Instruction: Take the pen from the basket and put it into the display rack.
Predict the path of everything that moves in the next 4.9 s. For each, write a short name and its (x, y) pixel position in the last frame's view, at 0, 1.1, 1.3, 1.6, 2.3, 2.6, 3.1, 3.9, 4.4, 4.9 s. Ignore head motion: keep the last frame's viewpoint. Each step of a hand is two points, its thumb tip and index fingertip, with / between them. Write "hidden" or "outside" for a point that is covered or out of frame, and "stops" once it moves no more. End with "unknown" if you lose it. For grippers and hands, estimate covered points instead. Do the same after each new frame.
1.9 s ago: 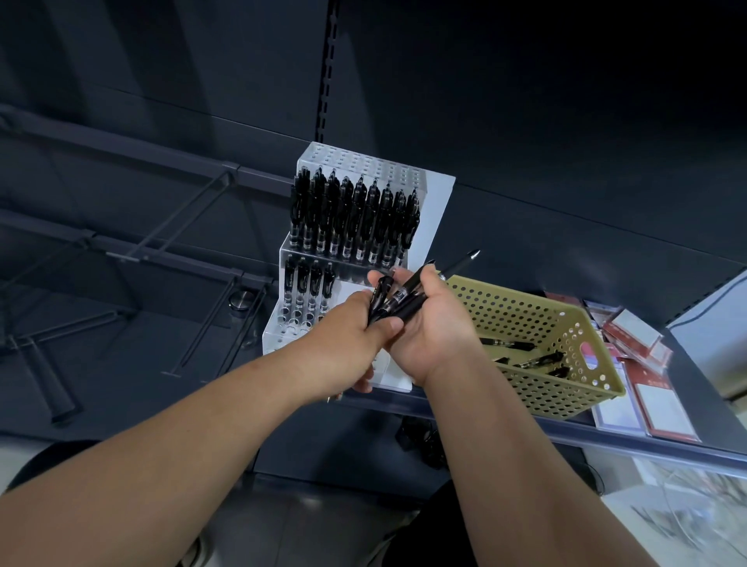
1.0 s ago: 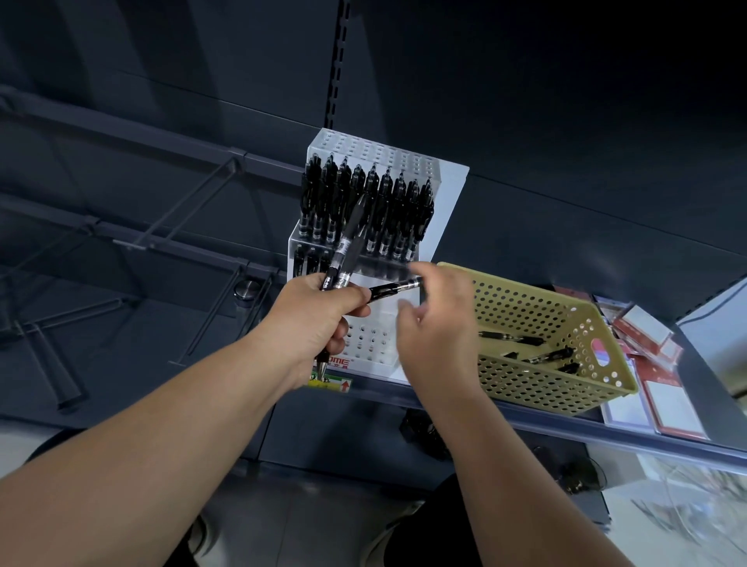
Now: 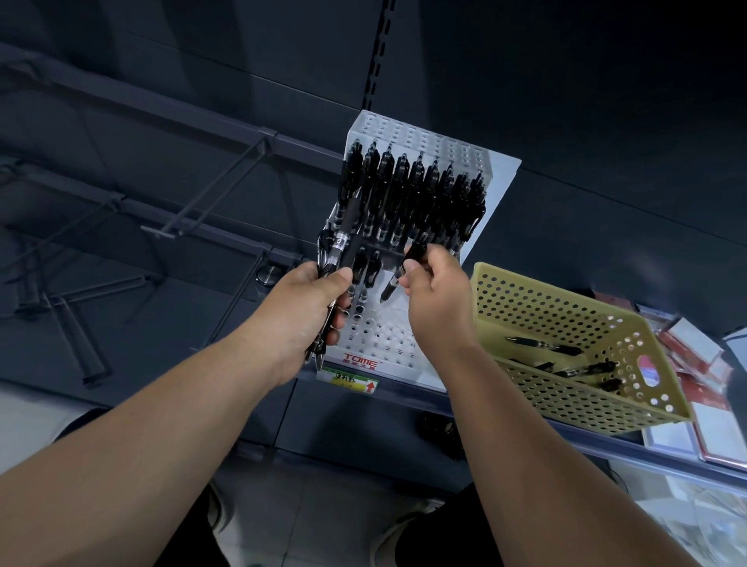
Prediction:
black gel pen: (403, 269) (384, 281) (383, 283) (383, 285) (385, 283) stops
black gel pen: hidden hidden hidden hidden (403, 267) (431, 280) (451, 284) (419, 288) (408, 274) (395, 286)
bunch of black pens: (334, 269) (329, 281) (329, 282) (329, 295) (376, 299) (373, 308) (349, 296) (342, 305) (334, 298) (329, 302)
left hand: (350, 270)/(345, 284) (346, 276)/(345, 288) (346, 278)/(345, 290) (349, 278)/(349, 287) (391, 305)/(389, 313) (399, 332)/(388, 324) (397, 291)/(389, 290) (364, 271)/(372, 287) (351, 290)/(365, 285) (350, 290)/(362, 286)
right hand: (413, 258)/(408, 256) (394, 261)/(391, 270) (393, 270)/(391, 280) (393, 277)/(390, 289) (406, 244)/(407, 268) (459, 249)/(461, 271) (474, 265)/(460, 281) (426, 268)/(421, 253) (418, 260)/(418, 246) (406, 276)/(403, 274)

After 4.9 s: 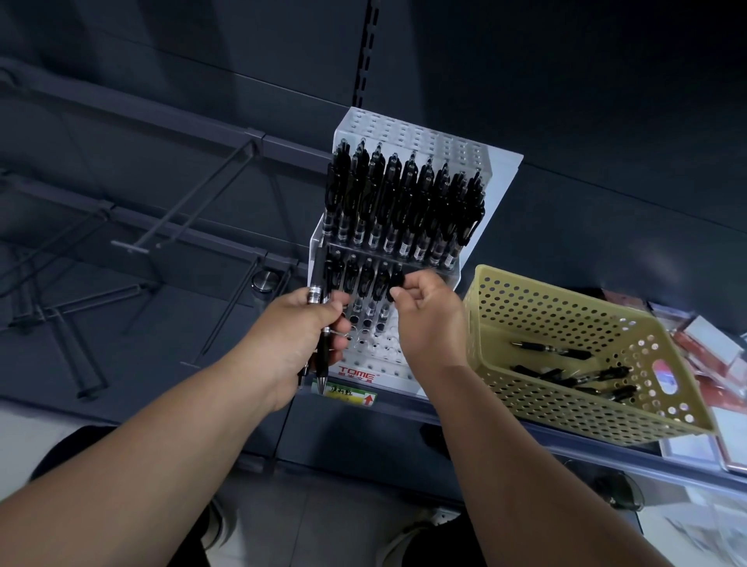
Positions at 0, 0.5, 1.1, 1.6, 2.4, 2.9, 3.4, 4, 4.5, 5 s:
black gel pen: hidden hidden (370, 354) (418, 327) (409, 298) stops
black gel pen: hidden hidden hidden (364, 295) (336, 313) (344, 321) (340, 298) (419, 298) (465, 290) (428, 297)
bunch of black pens: (317, 316) (320, 318) (354, 353) hidden hidden hidden hidden hidden hidden hidden
left hand: (340, 302)/(354, 298) (350, 303)/(351, 306) (384, 319)/(387, 327) (385, 314)/(387, 314) (340, 286)/(357, 315) (349, 305)/(368, 315) (360, 293)/(353, 298) (416, 295)/(420, 304) (392, 349)/(386, 292) (386, 361)/(387, 297)
right hand: (402, 284)/(399, 282) (402, 302)/(402, 303) (421, 310)/(416, 301) (460, 290)/(450, 292) (425, 275)/(423, 267) (416, 285)/(414, 283) (410, 313)/(400, 316) (472, 299)/(474, 306) (482, 271)/(480, 265) (438, 276)/(440, 269)

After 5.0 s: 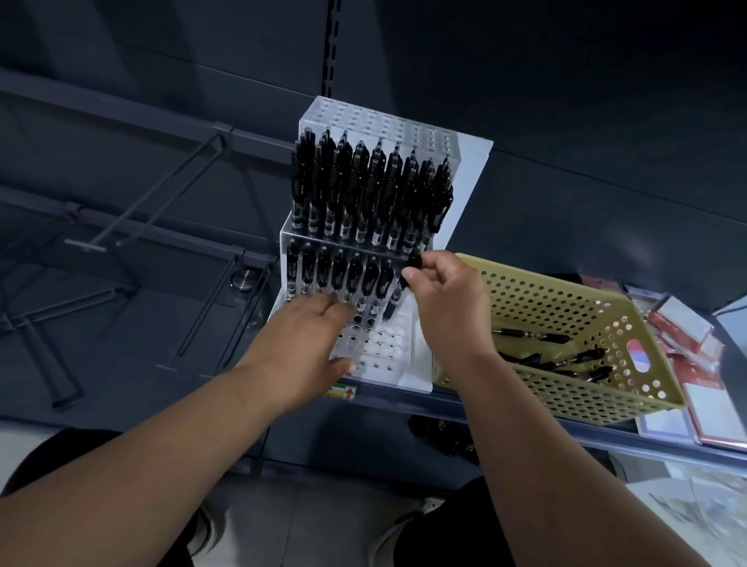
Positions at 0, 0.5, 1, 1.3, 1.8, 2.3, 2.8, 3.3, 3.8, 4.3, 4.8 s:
bunch of black pens: (563, 360) (563, 360) (563, 360) (563, 360) (563, 360) (563, 360) (563, 360) (563, 360) (563, 360) (540, 375) (528, 368)
left hand: (362, 354)/(361, 289) (357, 360)/(355, 294) (356, 364)/(359, 296) (360, 365)/(363, 292) (354, 367)/(356, 292) (354, 381)/(342, 300) (352, 387)/(340, 300) (386, 391)/(374, 301) (550, 349)/(525, 280) (528, 373)/(510, 288) (526, 375)/(509, 291)
right hand: (410, 265)/(413, 258) (400, 280)/(402, 285) (400, 283)/(403, 289) (401, 282)/(403, 285) (400, 284)/(406, 294) (400, 286)/(405, 298) (400, 285)/(416, 305) (486, 286)/(483, 282) (557, 359)/(554, 318) (527, 384)/(539, 317) (533, 374)/(533, 360)

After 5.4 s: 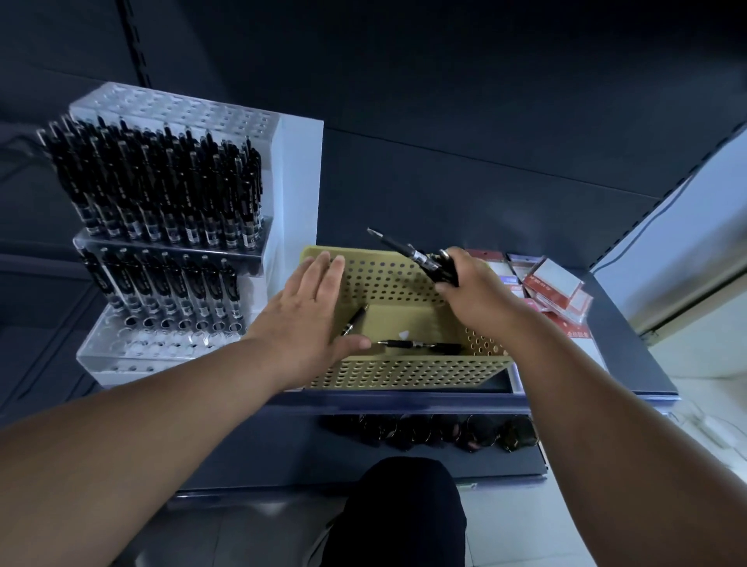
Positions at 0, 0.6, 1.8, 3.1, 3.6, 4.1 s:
bunch of black pens: (426, 262) (440, 222) outside outside outside outside
black gel pen: hidden hidden (262, 227) (248, 300) (264, 276) (247, 293)
left hand: (373, 332)/(337, 245) (385, 278)/(347, 218) (128, 304)/(118, 320) (74, 262)/(102, 301) (112, 272)/(132, 309) (117, 274)/(139, 309)
right hand: (436, 278)/(433, 260) (429, 213)/(423, 203) (185, 317)/(218, 288) (280, 302)/(281, 295) (280, 245)/(274, 235) (245, 265)/(250, 258)

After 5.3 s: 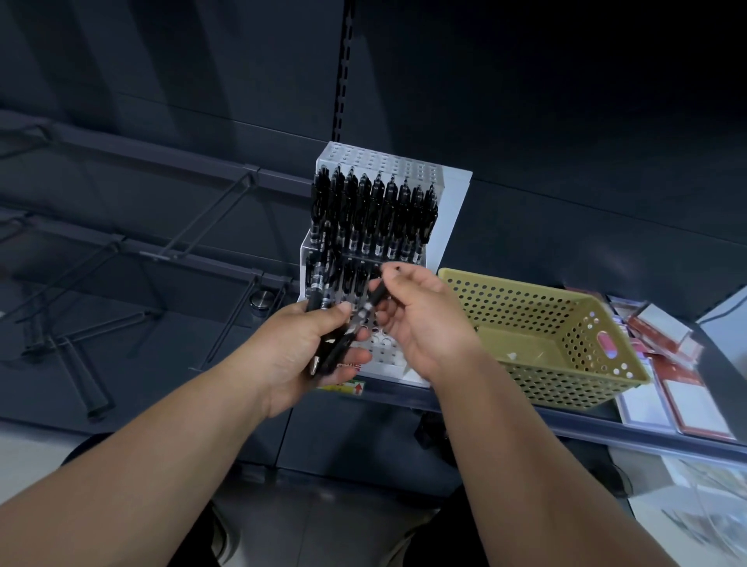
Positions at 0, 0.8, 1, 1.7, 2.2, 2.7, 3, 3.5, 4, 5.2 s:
bunch of black pens: (323, 313) (285, 266) (284, 263) (258, 255) (255, 259) (256, 264) (260, 249) (272, 248) (256, 256) (261, 254)
black gel pen: (361, 318) (332, 305) (319, 308) (318, 264) (313, 276) (308, 280) stops
black gel pen: hidden hidden hidden hidden hidden hidden (283, 259) (315, 273) (334, 263) (321, 278)
left hand: (352, 303)/(357, 310) (319, 301)/(309, 296) (310, 293)/(308, 294) (261, 263)/(265, 288) (261, 266)/(264, 290) (264, 277)/(262, 293) (278, 271)/(276, 282) (287, 269)/(294, 281) (268, 278)/(273, 286) (271, 278)/(280, 287)
right hand: (389, 272)/(382, 271) (339, 308)/(325, 282) (325, 308)/(313, 296) (321, 256)/(319, 251) (315, 269)/(318, 268) (311, 282)/(315, 293) (324, 259)/(316, 272) (338, 247)/(335, 246) (339, 249)/(339, 239) (321, 273)/(326, 279)

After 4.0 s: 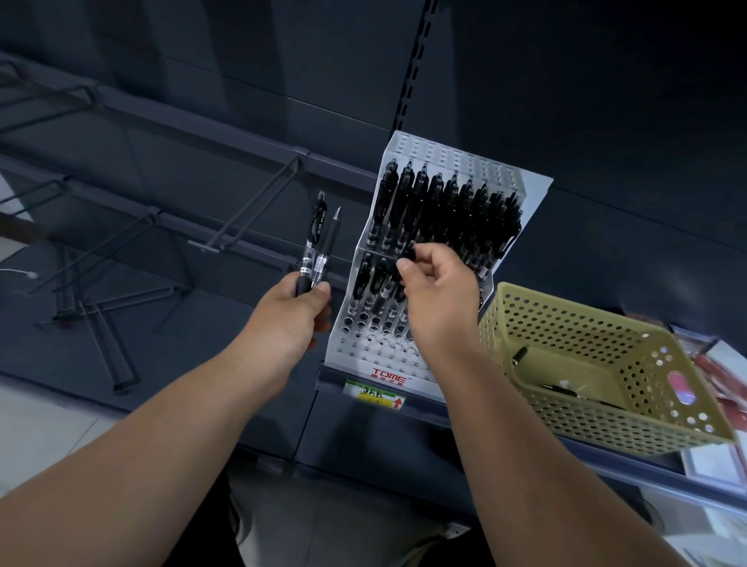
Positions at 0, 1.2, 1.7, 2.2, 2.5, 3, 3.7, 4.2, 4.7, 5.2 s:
bunch of black pens: (314, 257) (319, 257) (335, 256) (387, 283) hidden hidden hidden hidden hidden hidden
black gel pen: (397, 272) (376, 284) (374, 286) (374, 286) (374, 286) (374, 286) (374, 286) (374, 286) (374, 286) hidden
black gel pen: hidden hidden hidden hidden (381, 273) (394, 292) (416, 281) (390, 288) (388, 292) hidden
black gel pen: hidden hidden hidden hidden (413, 292) (397, 279) (339, 265) (339, 263) (345, 260) (409, 270)
left hand: (324, 282)/(329, 293) (328, 284)/(337, 295) (344, 288)/(352, 303) (389, 305)/(396, 321) (386, 307)/(395, 318) (368, 301)/(360, 303) (321, 286)/(330, 293) (322, 288)/(329, 291) (327, 282)/(338, 282) (357, 298)/(377, 293)
right hand: (405, 257)/(405, 246) (376, 279)/(381, 285) (388, 280)/(389, 294) (403, 272)/(400, 268) (420, 275)/(421, 269) (424, 254)/(418, 259) (438, 258)/(444, 248) (393, 271)/(397, 263) (390, 286)/(393, 288) (432, 297)/(438, 278)

